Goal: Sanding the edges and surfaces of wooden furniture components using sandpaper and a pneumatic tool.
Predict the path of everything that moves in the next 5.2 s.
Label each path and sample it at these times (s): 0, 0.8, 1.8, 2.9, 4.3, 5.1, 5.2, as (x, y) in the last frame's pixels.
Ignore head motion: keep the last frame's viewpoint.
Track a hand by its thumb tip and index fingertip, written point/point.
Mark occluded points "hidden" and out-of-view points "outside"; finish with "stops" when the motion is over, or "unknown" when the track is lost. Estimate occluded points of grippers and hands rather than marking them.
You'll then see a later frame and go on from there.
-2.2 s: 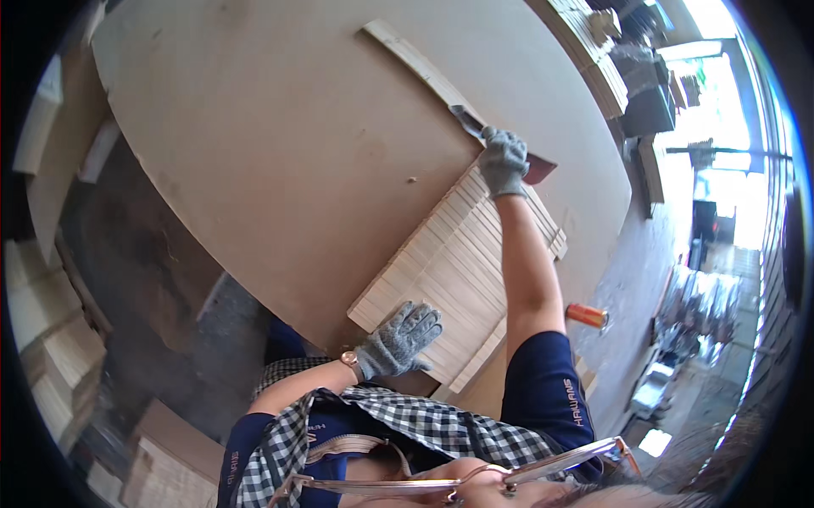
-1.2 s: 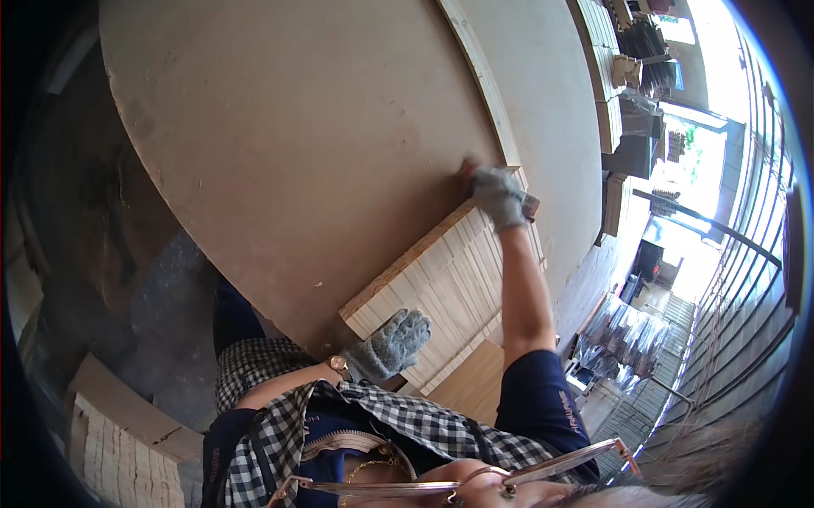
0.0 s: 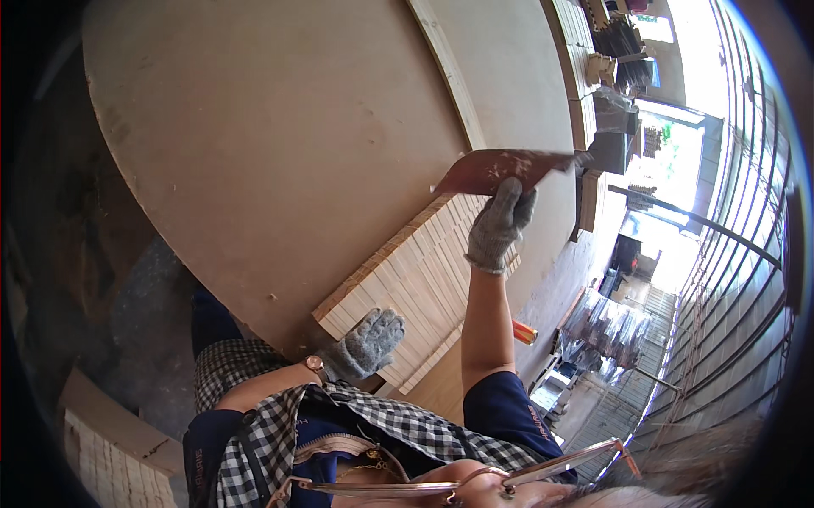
folded reddish-brown sandpaper: (506, 170) (471, 187) (495, 148) (306, 297) (408, 184) (403, 92) (368, 66)
left hand: (392, 362)/(400, 329) (392, 357)/(399, 325) (385, 352)/(395, 322) (383, 358)/(392, 328) (381, 360)/(388, 329) (342, 438)/(355, 422) (331, 450)/(344, 436)
right hand: (512, 179)/(508, 174) (449, 185)/(444, 172) (474, 165)/(474, 144) (315, 314)/(314, 308) (408, 208)/(406, 204) (275, 185)/(279, 129) (260, 182)/(254, 124)

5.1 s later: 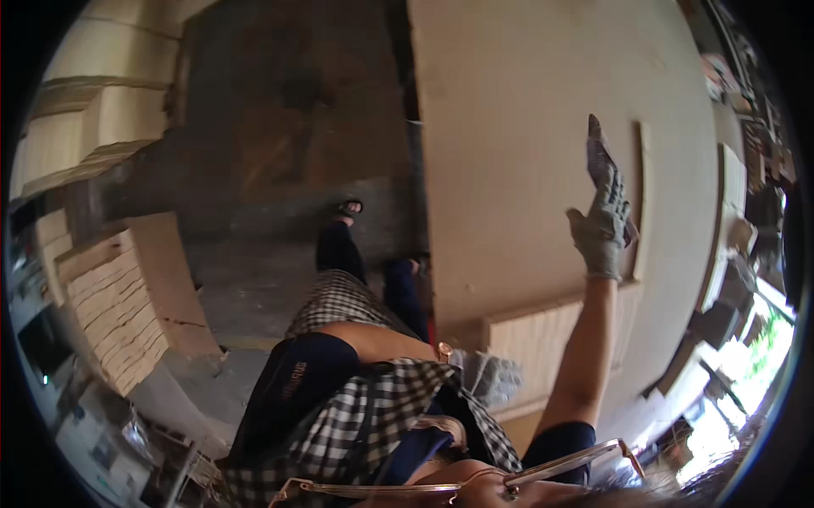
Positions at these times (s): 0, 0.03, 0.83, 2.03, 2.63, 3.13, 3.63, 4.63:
folded reddish-brown sandpaper: (603, 165) (587, 137) (552, 109) stops
yellow air blow gun with hose: hidden hidden hidden (408, 416) (492, 388) (546, 369) (519, 407) (539, 395)
left hand: (488, 384)/(506, 373) (484, 386)/(501, 376) (274, 105)/(274, 97) (395, 420)/(403, 412) (501, 341)/(530, 336) (516, 339)/(556, 331) (524, 352)/(563, 353) unknown
right hand: (570, 186)/(588, 160) (568, 180)/(582, 150) (309, 166)/(317, 159) (388, 413)/(394, 397) (480, 386)/(473, 373) (539, 365)/(527, 360) (521, 401)/(514, 392) (541, 388)/(537, 378)

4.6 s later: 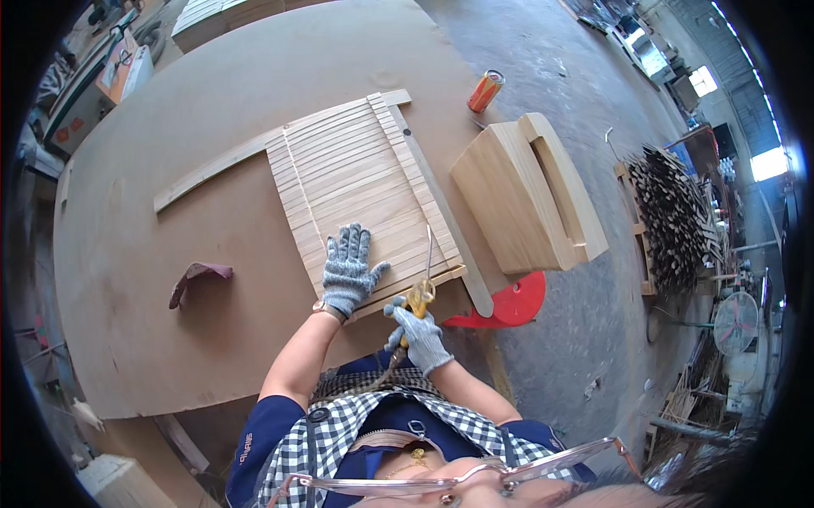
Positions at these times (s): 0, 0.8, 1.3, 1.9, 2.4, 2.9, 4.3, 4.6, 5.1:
yellow air blow gun with hose: (421, 295) (405, 241) (400, 221) (376, 204) (449, 317) (443, 344) (465, 309) (441, 339) (339, 390)
right hand: (398, 312)/(397, 303) (391, 244)/(389, 249) (381, 218)/(381, 220) (351, 198)/(354, 199) (437, 313)/(432, 307) (451, 347)/(444, 339) (522, 297)/(506, 290) (488, 341)/(475, 316) (341, 419)/(335, 386)

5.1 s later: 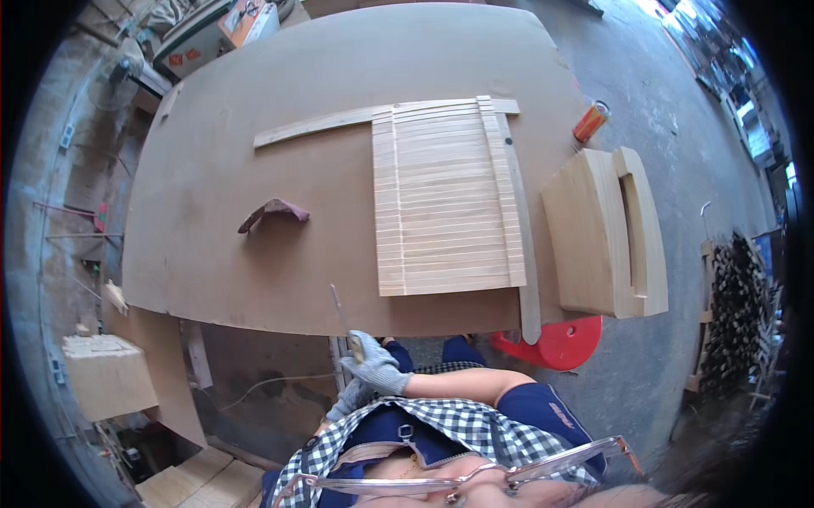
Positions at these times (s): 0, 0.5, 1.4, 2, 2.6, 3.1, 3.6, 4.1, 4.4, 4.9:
folded reddish-brown sandpaper: (273, 211) (273, 211) (265, 185) (287, 158) (401, 143) (393, 117) (408, 164) (406, 139) (398, 153) (390, 140)
yellow air blow gun with hose: (355, 344) (184, 316) (201, 214) stops
left hand: (369, 361)/(371, 353) (201, 341)/(202, 344) (230, 248)/(214, 239) (283, 173)/(279, 164) (359, 145)/(339, 123) (388, 176)/(380, 152) (386, 168)/(378, 145) (368, 125)/(348, 113) (363, 128)/(351, 115) (349, 131)/(340, 119)
right hand: (340, 362)/(350, 331) (289, 322)/(294, 313) (270, 182)/(269, 164) (301, 165)/(295, 143) (373, 106)/(376, 103) (375, 100)/(375, 97) (376, 116)/(373, 115) (381, 100)/(380, 97) (367, 111)/(367, 106) (360, 103)/(360, 101)

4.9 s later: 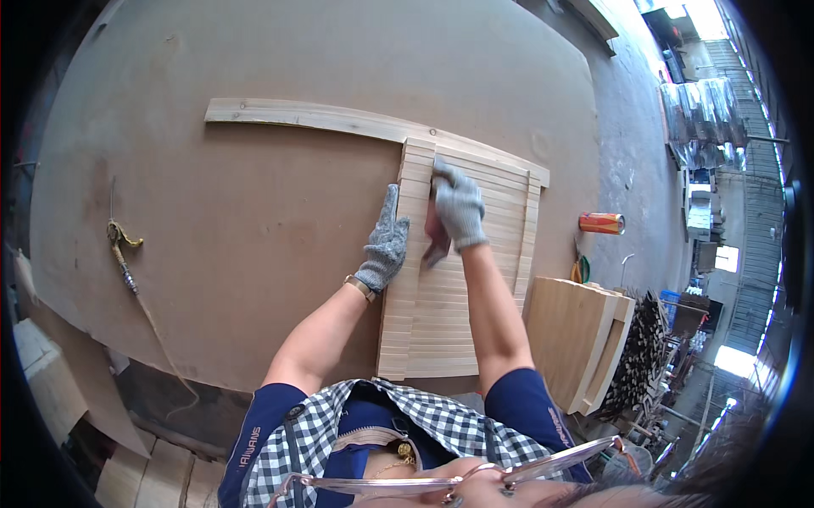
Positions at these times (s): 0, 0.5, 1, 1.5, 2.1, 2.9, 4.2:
folded reddish-brown sandpaper: (436, 222) (427, 203) (359, 243) (390, 240) (394, 202) (481, 310) (535, 153)
left hand: (406, 220)/(391, 186) (395, 265)/(360, 231) (399, 298)/(368, 260) (407, 297)/(377, 262) (401, 299)/(372, 262) (432, 348)/(445, 317) (460, 346)/(482, 328)
right hand: (441, 186)/(437, 175) (421, 188)/(415, 175) (361, 256)/(360, 245) (366, 244)/(362, 234) (370, 204)/(369, 198) (457, 322)/(461, 302) (517, 158)/(517, 152)

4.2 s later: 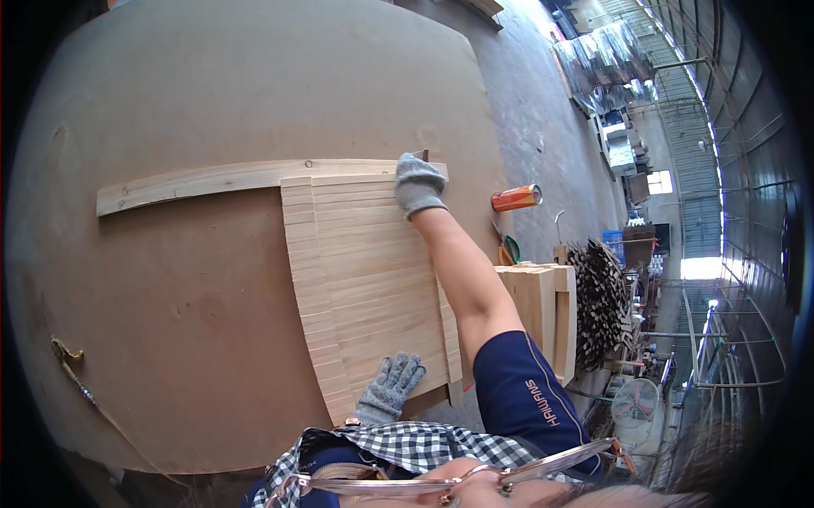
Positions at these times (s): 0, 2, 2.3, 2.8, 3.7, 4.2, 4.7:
folded reddish-brown sandpaper: (421, 160) (428, 181) (416, 175) (420, 181) (422, 181) (423, 155) (418, 189)
right hand: (401, 173)/(400, 166) (410, 197)/(409, 179) (409, 195)/(411, 185) (415, 202)/(417, 189) (421, 203)/(426, 169) (408, 181)/(417, 156) (416, 209)/(421, 168)

